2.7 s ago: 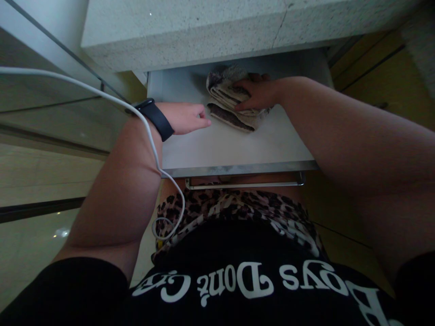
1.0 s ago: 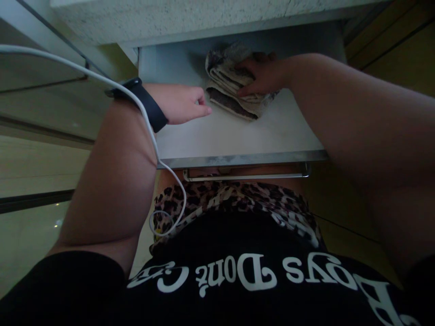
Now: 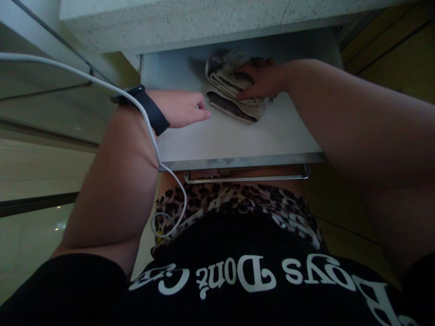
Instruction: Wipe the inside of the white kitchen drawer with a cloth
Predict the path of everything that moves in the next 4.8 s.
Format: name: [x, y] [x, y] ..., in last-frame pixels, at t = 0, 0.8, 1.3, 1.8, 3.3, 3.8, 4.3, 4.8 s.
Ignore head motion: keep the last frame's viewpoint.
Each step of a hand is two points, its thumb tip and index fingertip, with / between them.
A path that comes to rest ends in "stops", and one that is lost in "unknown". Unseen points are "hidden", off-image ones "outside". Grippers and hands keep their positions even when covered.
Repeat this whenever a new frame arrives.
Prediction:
right hand: [237, 101]/[236, 70] [236, 101]/[236, 71] [235, 101]/[235, 71] [236, 101]/[237, 72] [233, 104]/[230, 77] [231, 105]/[228, 79] [230, 107]/[226, 81] [234, 105]/[226, 82]

